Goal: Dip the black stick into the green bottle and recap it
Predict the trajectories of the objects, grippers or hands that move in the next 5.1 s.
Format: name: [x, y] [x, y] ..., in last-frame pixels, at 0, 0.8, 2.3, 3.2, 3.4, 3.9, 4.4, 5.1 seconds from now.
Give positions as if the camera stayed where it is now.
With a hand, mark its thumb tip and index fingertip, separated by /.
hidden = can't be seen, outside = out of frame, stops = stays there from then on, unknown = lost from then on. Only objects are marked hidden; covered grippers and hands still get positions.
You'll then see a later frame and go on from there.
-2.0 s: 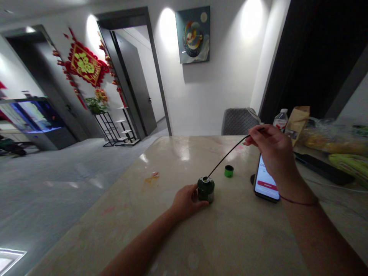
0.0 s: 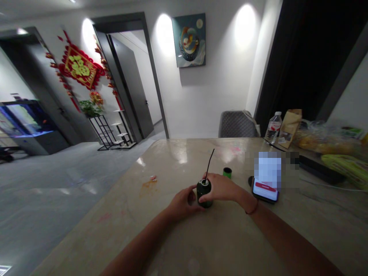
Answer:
green glass bottle: [204, 194] [200, 172] [199, 160] [200, 159] [200, 158] [200, 159] [198, 160] [197, 160]
thin black stick: [209, 163] [198, 149] [195, 141] [196, 140] [195, 141] [193, 141] [191, 143] [193, 146]
right hand: [201, 202]/[202, 182] [200, 179]/[203, 169] [194, 168]/[201, 155] [195, 166]/[204, 154] [197, 166]/[203, 154] [196, 165]/[205, 153] [195, 167]/[202, 154] [195, 168]/[200, 157]

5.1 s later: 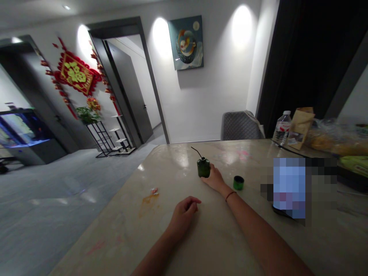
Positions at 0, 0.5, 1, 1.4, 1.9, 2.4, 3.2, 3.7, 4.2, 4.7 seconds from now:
thin black stick: [198, 152] [200, 152] [201, 152] [201, 152] [201, 152] [201, 152] [204, 154] [208, 153] [213, 148] [213, 146]
right hand: [202, 177]/[207, 164] [203, 177]/[206, 165] [202, 176]/[206, 165] [202, 176]/[206, 165] [202, 176]/[206, 165] [202, 175]/[207, 164] [202, 178]/[207, 169] [201, 179]/[207, 164] [203, 176]/[210, 161] [204, 175]/[213, 159]

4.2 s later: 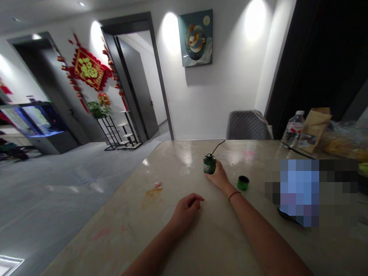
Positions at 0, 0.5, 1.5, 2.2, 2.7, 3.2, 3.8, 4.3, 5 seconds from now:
thin black stick: [218, 146] [218, 143] [218, 142] [218, 142] [218, 142] [214, 144] [233, 167] [234, 212] [228, 221]
shiny green cap: [243, 182] [243, 182] [243, 182] [243, 182] [243, 182] [243, 182] [243, 182] [243, 182] [226, 168]
short white stick: hidden hidden hidden hidden hidden hidden [209, 158] [223, 190] [223, 193]
left hand: [199, 201]/[203, 202] [200, 202]/[204, 202] [199, 201]/[192, 180] [201, 201]/[196, 181] [200, 205]/[198, 210] [200, 207]/[198, 213] stops
right hand: [207, 173]/[214, 159] [208, 172]/[218, 157] [217, 186]/[227, 163] [241, 193]/[229, 175] [222, 172]/[222, 170] [207, 153]/[208, 153] [223, 159]/[220, 160] [231, 196]/[229, 200] [226, 169]/[228, 164]

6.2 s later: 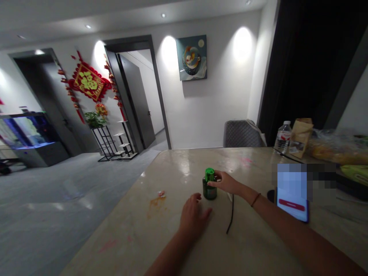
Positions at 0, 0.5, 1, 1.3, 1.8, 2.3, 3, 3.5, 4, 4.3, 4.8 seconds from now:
green glass bottle: [210, 189] [210, 207] [210, 205] [212, 200] [210, 183] stops
shiny green cap: [210, 175] [211, 191] [211, 190] [212, 186] [209, 170] stops
left hand: [208, 210]/[202, 198] [215, 222]/[210, 202] [216, 220]/[210, 202] [213, 214]/[205, 196] [201, 205]/[198, 196] [200, 205]/[200, 203] [204, 194]/[196, 211] [195, 191]/[198, 222] [194, 191]/[193, 206] [208, 203]/[205, 200] [206, 203]/[207, 207]
right hand: [208, 184]/[206, 177] [220, 199]/[212, 180] [235, 185]/[226, 183] [212, 203]/[212, 184] [230, 195]/[230, 182] [236, 187]/[235, 189] [224, 196]/[237, 212] [235, 184]/[244, 207] [228, 180]/[236, 194] [213, 174]/[217, 169] [205, 173]/[207, 169]

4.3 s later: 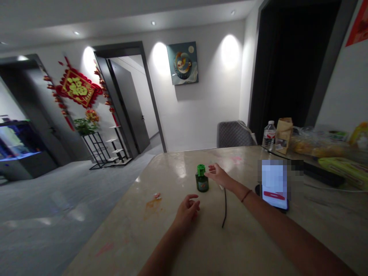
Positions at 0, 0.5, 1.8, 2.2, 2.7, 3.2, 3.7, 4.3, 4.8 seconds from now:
green glass bottle: [202, 182] [202, 183] [207, 206] [203, 208] [200, 204] stops
shiny green cap: [201, 170] [202, 169] [205, 187] [204, 194] [202, 187] [206, 187] [208, 189] [210, 186] [208, 185]
left hand: [201, 200]/[198, 199] [199, 200]/[200, 205] [203, 203]/[202, 198] [210, 217]/[205, 204] [208, 209]/[200, 198] [208, 206]/[199, 194] stops
right hand: [205, 174]/[208, 169] [198, 173]/[200, 170] [200, 192]/[207, 189] [197, 201]/[205, 192] [194, 195]/[203, 191] [200, 184]/[207, 188] [205, 184]/[209, 185] [211, 188]/[204, 186] [203, 187]/[203, 181]

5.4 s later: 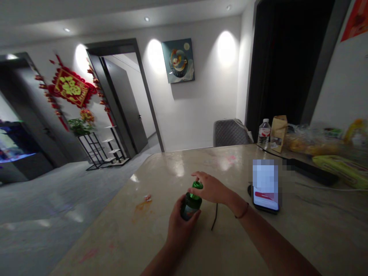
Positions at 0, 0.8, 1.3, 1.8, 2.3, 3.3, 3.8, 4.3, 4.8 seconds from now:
shiny green cap: [197, 189] [197, 190] [193, 190] [195, 190] [196, 189] [201, 181] [215, 177] [221, 178] [222, 181]
right hand: [190, 190]/[191, 176] [192, 191]/[194, 185] [193, 182]/[197, 186] [191, 190]/[194, 186] [190, 199]/[190, 178] [196, 189]/[195, 177] [210, 180]/[213, 172] [219, 179]/[219, 172] [220, 182]/[220, 175]

